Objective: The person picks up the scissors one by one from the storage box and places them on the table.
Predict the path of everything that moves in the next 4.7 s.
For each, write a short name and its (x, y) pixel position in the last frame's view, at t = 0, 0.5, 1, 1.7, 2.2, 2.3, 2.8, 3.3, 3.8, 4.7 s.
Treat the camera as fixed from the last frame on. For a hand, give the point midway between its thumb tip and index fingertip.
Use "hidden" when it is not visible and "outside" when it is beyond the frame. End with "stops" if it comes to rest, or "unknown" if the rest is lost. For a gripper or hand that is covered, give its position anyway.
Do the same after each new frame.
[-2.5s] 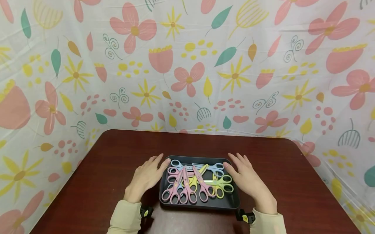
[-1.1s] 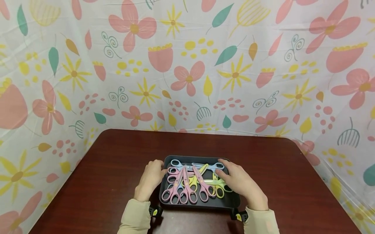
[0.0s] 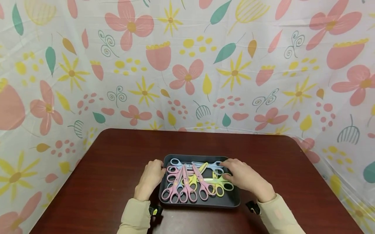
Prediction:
light green scissors: (218, 181) (217, 181) (219, 181) (218, 181) (223, 172) (225, 169) (248, 144) (266, 140) (270, 137) (273, 141)
right hand: (227, 172) (226, 182) (232, 182) (232, 184) (239, 176) (240, 173) (261, 151) (279, 147) (281, 145) (286, 153)

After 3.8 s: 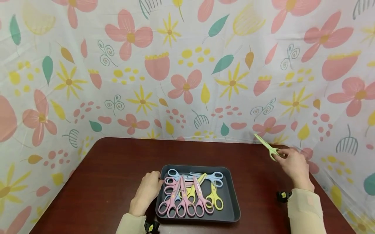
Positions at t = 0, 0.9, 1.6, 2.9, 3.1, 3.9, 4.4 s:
light green scissors: (270, 148) (273, 153) (280, 156) (281, 161) stops
right hand: (280, 154) (285, 162) (288, 163) (300, 156) unknown

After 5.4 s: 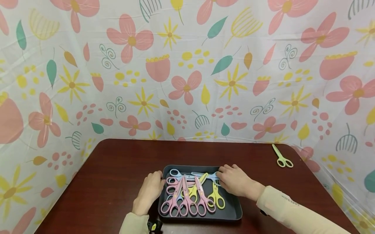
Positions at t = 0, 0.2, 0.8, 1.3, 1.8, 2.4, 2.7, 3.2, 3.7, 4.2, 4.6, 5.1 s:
light blue scissors: (210, 176) (210, 177) (210, 179) (211, 179) (220, 175) (227, 167) (228, 166) (230, 159) (250, 150) (256, 150) (262, 150) (267, 153)
right hand: (225, 180) (224, 180) (223, 183) (226, 184) (235, 176) (242, 173) (242, 172) (245, 166) (262, 157) (267, 158) (271, 158) (277, 161)

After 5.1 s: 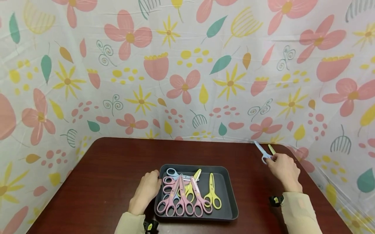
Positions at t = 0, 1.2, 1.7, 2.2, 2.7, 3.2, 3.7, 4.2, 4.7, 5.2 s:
right hand: (273, 161) (269, 160) (269, 160) (269, 161) (266, 158) (251, 153) (232, 167) (219, 186) (208, 203) (207, 205)

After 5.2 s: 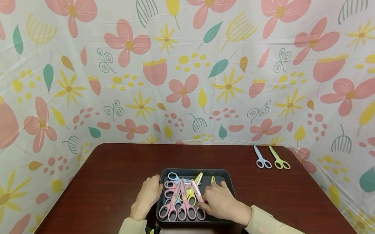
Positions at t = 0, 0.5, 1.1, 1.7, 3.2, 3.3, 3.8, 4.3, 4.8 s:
pink scissors: (200, 200) (200, 199) (200, 197) (200, 189) (227, 145) (230, 144) (243, 145) (249, 149) (247, 152)
right hand: (209, 208) (210, 210) (214, 206) (217, 196) (236, 152) (238, 150) (250, 149) (257, 155) (255, 157)

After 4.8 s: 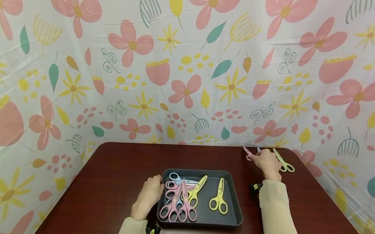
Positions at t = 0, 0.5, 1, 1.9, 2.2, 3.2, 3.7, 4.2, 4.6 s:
right hand: (258, 159) (255, 161) (253, 162) (253, 160) (252, 158) (230, 149) (213, 157) (194, 178) (196, 203)

